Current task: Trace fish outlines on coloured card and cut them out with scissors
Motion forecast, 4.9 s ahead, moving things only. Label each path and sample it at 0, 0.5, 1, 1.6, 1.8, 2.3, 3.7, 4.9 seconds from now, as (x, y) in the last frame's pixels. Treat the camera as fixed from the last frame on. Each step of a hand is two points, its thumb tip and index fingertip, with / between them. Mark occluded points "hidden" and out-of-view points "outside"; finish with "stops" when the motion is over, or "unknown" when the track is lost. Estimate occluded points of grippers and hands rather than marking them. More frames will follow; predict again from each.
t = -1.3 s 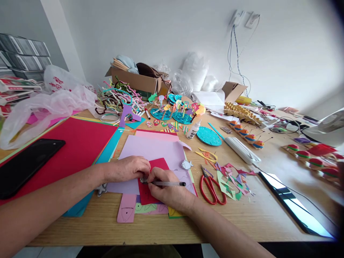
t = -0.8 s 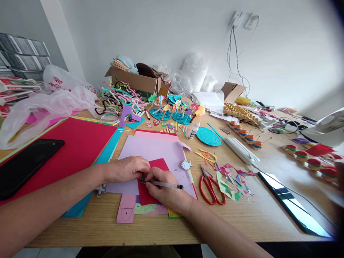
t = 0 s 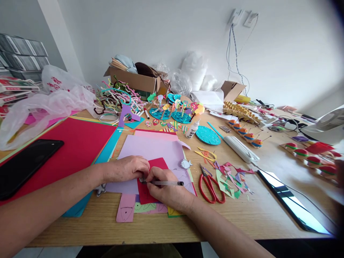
clear pen with black cap: (163, 183) (165, 182) (166, 181) (166, 182) (167, 182) (170, 180) (169, 180) (170, 176)
right hand: (151, 185)/(148, 186) (154, 185)/(151, 186) (155, 185)/(153, 186) (155, 185)/(152, 186) (156, 186)/(153, 186) (159, 185)/(157, 185) (158, 185)/(156, 184) (158, 182)/(158, 181)

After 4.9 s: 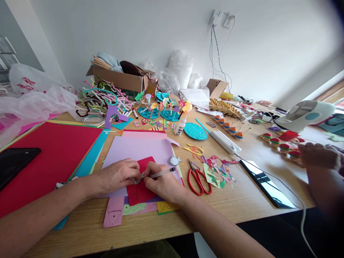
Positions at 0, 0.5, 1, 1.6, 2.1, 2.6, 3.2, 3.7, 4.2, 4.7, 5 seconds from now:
right hand: (147, 181)/(147, 180) (147, 179)/(146, 177) (147, 179)/(146, 179) (149, 178)/(149, 178) (149, 178)/(148, 178) (152, 178)/(151, 178) stops

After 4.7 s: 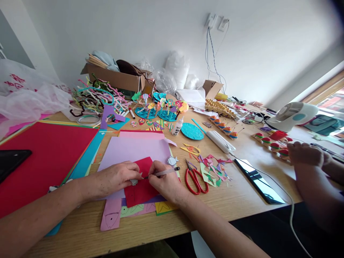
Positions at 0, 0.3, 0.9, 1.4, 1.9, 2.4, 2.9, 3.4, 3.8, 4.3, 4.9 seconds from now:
clear pen with black cap: (163, 173) (162, 172) (159, 172) (159, 172) (160, 171) (159, 171) (158, 171) (158, 170) (155, 171) stops
right hand: (152, 178)/(151, 178) (151, 177)/(150, 177) (148, 176)/(147, 177) (148, 176)/(147, 177) (150, 174)/(149, 175) (150, 173)/(149, 174) (148, 174)/(148, 174) (149, 173)/(148, 173) (146, 175)/(144, 176) (146, 175)/(145, 175) (143, 175)/(142, 174)

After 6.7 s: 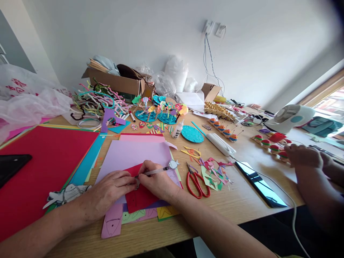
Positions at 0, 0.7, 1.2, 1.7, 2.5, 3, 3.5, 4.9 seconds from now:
left hand: (123, 186)/(139, 189) (124, 186)/(141, 188) (125, 188)/(141, 187) (124, 188)/(140, 187) (122, 188)/(140, 186) (112, 198)/(135, 187) (114, 197)/(136, 188) (112, 195)/(134, 187)
right hand: (141, 177)/(141, 177) (143, 176)/(142, 176) (142, 177)/(141, 177) (141, 177)/(140, 177) (139, 175)/(136, 174) (139, 173)/(136, 173) (141, 178)/(140, 178) (137, 182)/(134, 181)

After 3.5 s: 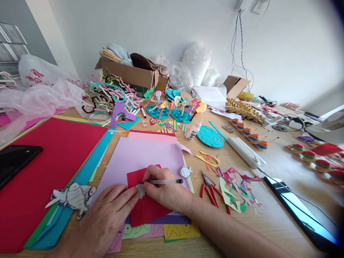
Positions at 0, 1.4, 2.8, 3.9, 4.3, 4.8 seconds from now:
clear pen with black cap: (161, 182) (157, 184) (155, 185) (155, 187) (156, 181) (155, 184)
small grey paper fish template: (140, 190) (136, 192) stops
left hand: (116, 206)/(141, 196) (114, 202)/(140, 194) (118, 202)/(138, 196) (118, 202)/(137, 197) (119, 201)/(139, 195) (121, 201)/(139, 196)
right hand: (148, 185)/(146, 186) (143, 189)/(139, 189) (141, 192)/(138, 193) stops

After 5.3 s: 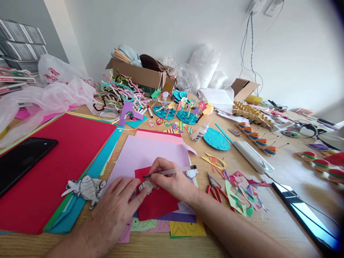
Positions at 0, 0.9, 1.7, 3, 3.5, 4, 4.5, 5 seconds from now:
clear pen with black cap: (169, 172) (180, 203) (180, 202) (217, 207) (218, 218) (218, 235) (214, 234) (181, 175)
small grey paper fish template: (146, 186) (148, 187) (115, 162) hidden hidden hidden hidden hidden
striped grey paper fish template: hidden hidden hidden hidden hidden hidden (84, 180) (149, 165)
left hand: (129, 194)/(147, 189) (142, 187)/(147, 185) (119, 160)/(108, 165) (102, 161)/(91, 165) (86, 171)/(94, 173) (79, 191)/(97, 191) (76, 185)/(90, 178) (146, 168)/(154, 163)
right hand: (153, 178)/(152, 177) (168, 186)/(162, 183) (168, 185)/(163, 183) (196, 181)/(189, 181) (197, 188)/(189, 189) (192, 202)/(183, 204) (187, 203)/(181, 208) (163, 169)/(162, 163)

